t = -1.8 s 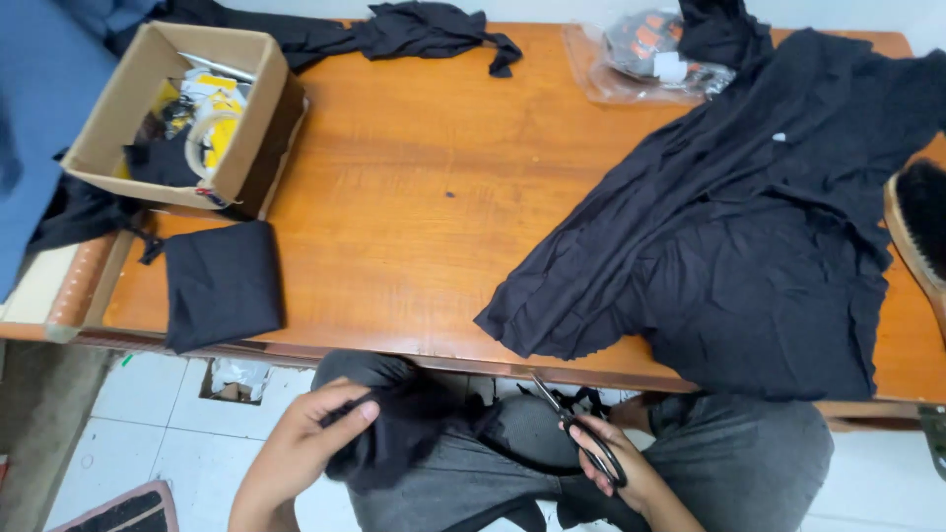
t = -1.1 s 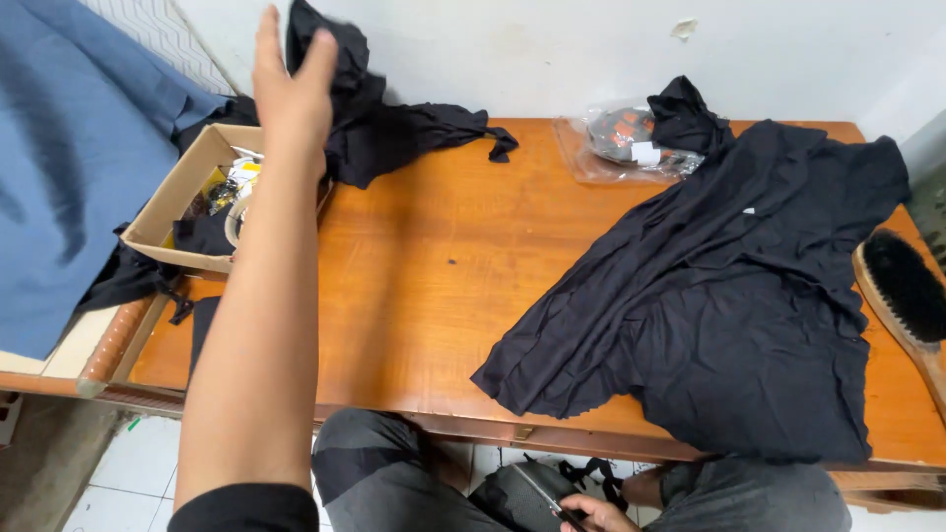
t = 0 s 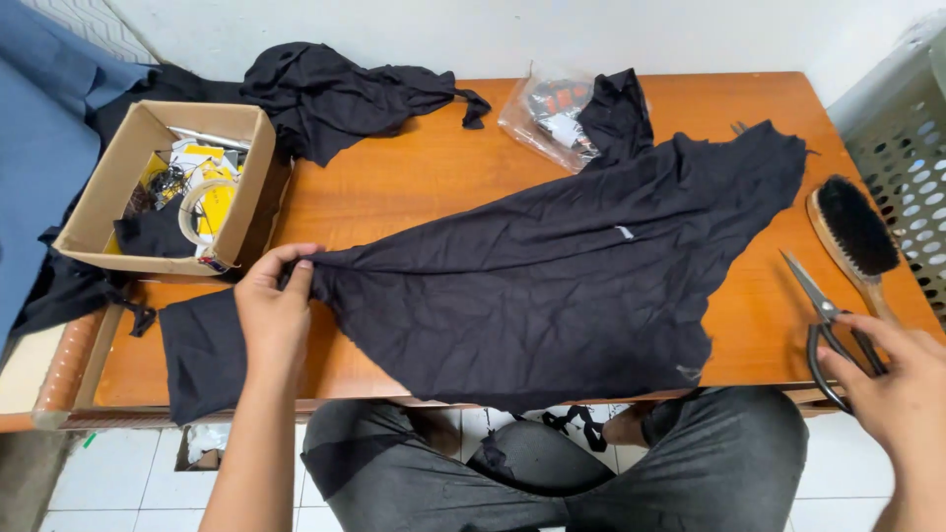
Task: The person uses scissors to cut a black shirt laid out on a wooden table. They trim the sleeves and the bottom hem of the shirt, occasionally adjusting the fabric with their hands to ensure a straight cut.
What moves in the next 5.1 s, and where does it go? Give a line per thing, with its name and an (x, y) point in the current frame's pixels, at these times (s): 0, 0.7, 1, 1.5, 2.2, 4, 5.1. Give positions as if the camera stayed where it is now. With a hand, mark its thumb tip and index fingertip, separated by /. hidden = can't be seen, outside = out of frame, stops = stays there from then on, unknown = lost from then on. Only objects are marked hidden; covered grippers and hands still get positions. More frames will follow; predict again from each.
black shirt: (554, 288) (497, 293) (476, 289) (431, 164) (496, 232) (504, 318) (427, 213)
black-handled scissors: (831, 325) (797, 290) stops
left hand: (307, 262)/(316, 249) (203, 247)/(233, 206) (137, 231)/(173, 190) (55, 26)/(100, 17) (475, 139)/(453, 73) (378, 450)/(351, 357) (250, 164)/(273, 131)
right hand: (821, 352)/(846, 320) (742, 188)/(763, 159) (672, 96)/(660, 94) outside outside outside (942, 304)/(945, 287)

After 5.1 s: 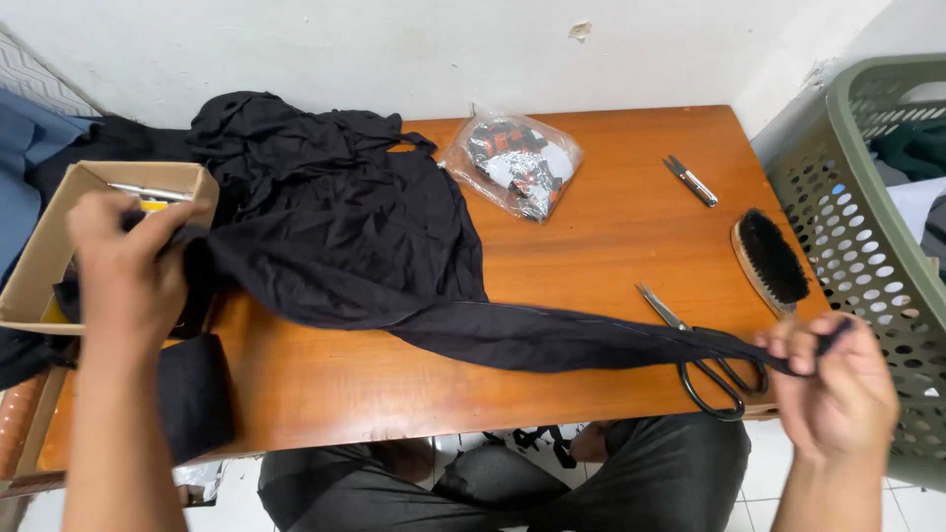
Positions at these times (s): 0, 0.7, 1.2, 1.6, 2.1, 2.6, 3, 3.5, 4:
black shirt: (370, 259) (382, 343) (425, 310) (399, 294) (392, 296) (381, 305) (363, 287) (366, 301) (382, 297)
left hand: (179, 232)/(199, 203) (477, 299)/(469, 250) (463, 203)/(435, 161) (415, 167)/(413, 144) (394, 408)/(349, 353) (309, 424)/(279, 341) (412, 338)/(396, 310) (491, 337)/(454, 248) (462, 320)/(445, 231)
right hand: (817, 347)/(819, 332) (727, 445)/(707, 445) (701, 430)/(692, 390) (539, 452)/(544, 462) (709, 310)/(714, 290) (606, 317)/(605, 312) (536, 316)/(523, 280) (545, 272)/(544, 227) (543, 304)/(547, 245)

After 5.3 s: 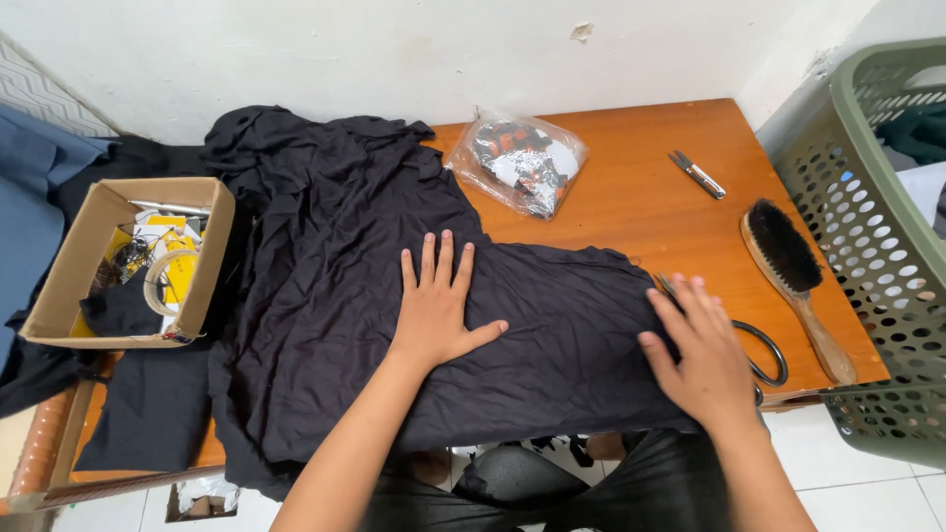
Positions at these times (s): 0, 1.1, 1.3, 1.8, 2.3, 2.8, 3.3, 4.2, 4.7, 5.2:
black shirt: (387, 303) (405, 320) (411, 332) (422, 342) (423, 340) (427, 339) (428, 339) (428, 341) (428, 345) (427, 354)
black-handled scissors: (746, 337) (751, 379) (793, 478) outside outside outside outside outside stops
left hand: (507, 329)/(471, 247) (505, 458)/(511, 477) (514, 483)/(527, 494) (528, 498)/(528, 511) (537, 511)/(537, 529) (543, 515)/(545, 528) (545, 514)/(547, 528) (548, 524)/(550, 529) (548, 528)/outside outside
right hand: (645, 339)/(650, 292) (766, 413)/(785, 353) (763, 510)/(765, 437) outside outside outside outside outside outside outside

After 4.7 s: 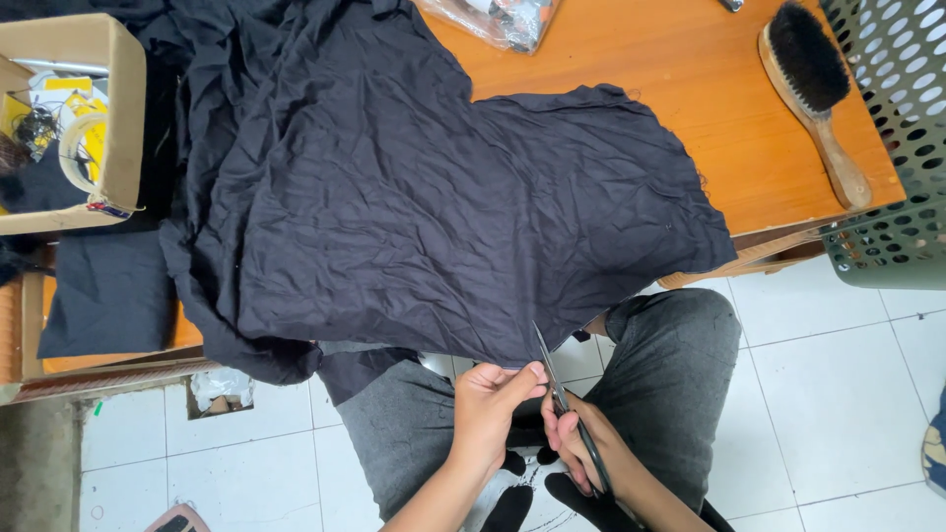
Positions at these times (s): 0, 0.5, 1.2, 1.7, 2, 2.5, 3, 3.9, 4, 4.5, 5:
black shirt: (399, 195) (397, 201) (397, 203) (393, 206) (392, 206) (391, 209) stops
left hand: (539, 365)/(540, 373) (543, 372)/(543, 386) (542, 376)/(543, 397) (544, 380)/(545, 408) (542, 381)/(545, 396) (544, 388)/(545, 412) (547, 396)/(548, 413) (547, 400)/(543, 417) (548, 401)/(540, 425) (549, 407)/(541, 426) (550, 402)/(533, 427)
right hand: (565, 413)/(553, 439) (568, 406)/(548, 437) (564, 404)/(549, 433) (564, 399)/(546, 429) (562, 401)/(546, 428) (563, 398)/(547, 431) (566, 395)/(552, 434) (566, 394)/(554, 430) (563, 393)/(550, 426) (556, 389)/(547, 421) (556, 397)/(524, 396)

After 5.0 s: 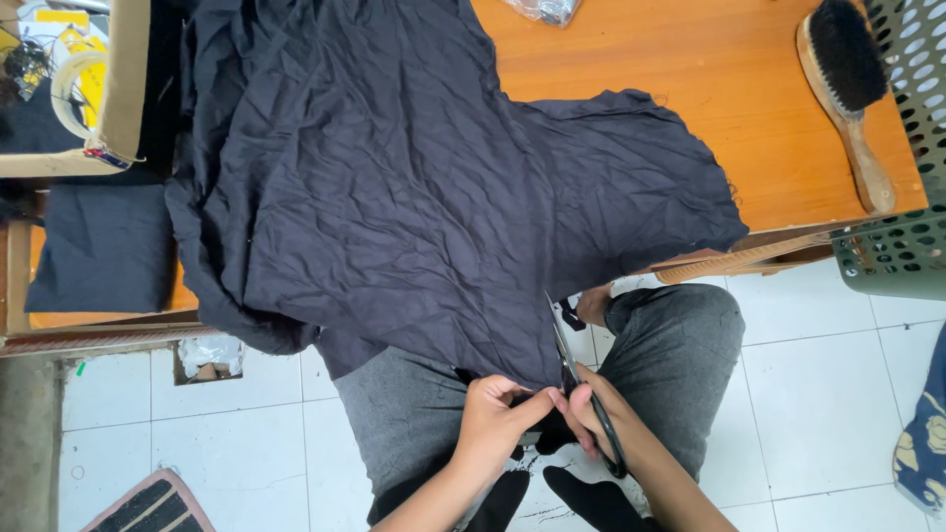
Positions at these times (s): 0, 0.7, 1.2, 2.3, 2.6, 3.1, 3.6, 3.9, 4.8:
black shirt: (414, 186) (384, 121) (399, 117) (397, 127) stops
black-handled scissors: (576, 384) (668, 135) (700, 5) (575, 331) (555, 331) (547, 318) (539, 303) stops
left hand: (560, 390)/(542, 414) (464, 188)/(444, 137) (439, 100)/(418, 27) (499, 273)/(500, 260) (497, 276)/(499, 262) (503, 286)/(507, 271) (487, 219)/(478, 162) (491, 226)/(462, 158) (494, 230)/(459, 158)
right hand: (570, 386)/(531, 383) (633, 160)/(679, 116) (671, 14)/outside (629, 368)/(546, 333) (601, 358)/(526, 340) (548, 320)/(519, 301) (539, 307)/(513, 299) (536, 307)/(512, 296) (528, 305)/(510, 302)

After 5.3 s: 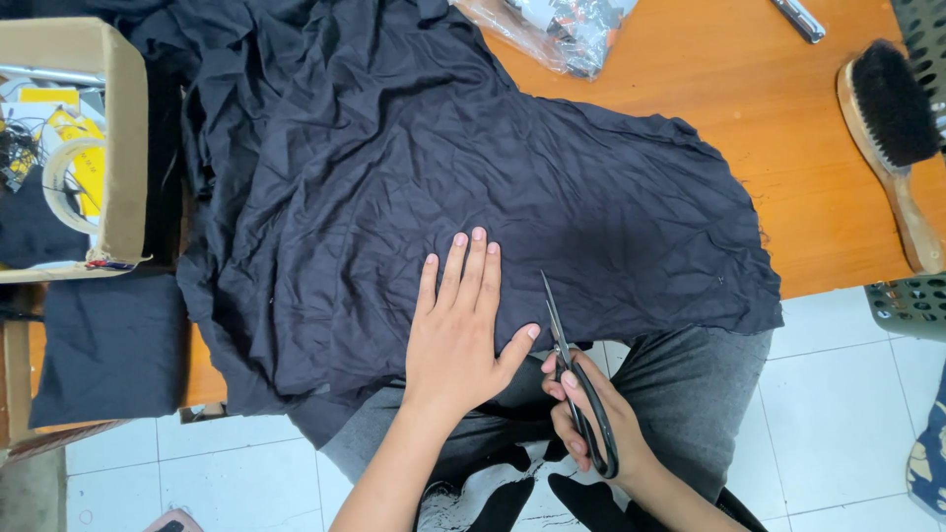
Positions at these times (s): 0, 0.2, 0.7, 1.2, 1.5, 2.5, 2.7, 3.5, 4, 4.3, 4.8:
black-handled scissors: (569, 369) (566, 367) (569, 357) (571, 361) (564, 356) (653, 402) (768, 284) (820, 300) (630, 412) (621, 409) (618, 411)
left hand: (536, 325)/(495, 246) (537, 325)/(495, 246) (536, 325)/(495, 246) (538, 325)/(493, 246) (536, 326)/(494, 244) (538, 333)/(493, 250) (538, 338)/(497, 253) (560, 367)/(586, 347) (559, 358)/(572, 351) (563, 356)/(569, 356) (572, 374)/(584, 365)
right hand: (564, 373)/(542, 370) (556, 371)/(540, 373) (565, 360)/(539, 362) (565, 366)/(539, 370) (558, 360)/(539, 372) (646, 428)/(616, 409) (757, 291)/(723, 273) (861, 328)/(749, 315) (664, 426)/(605, 429) (654, 414)/(594, 427) (646, 422)/(587, 425)

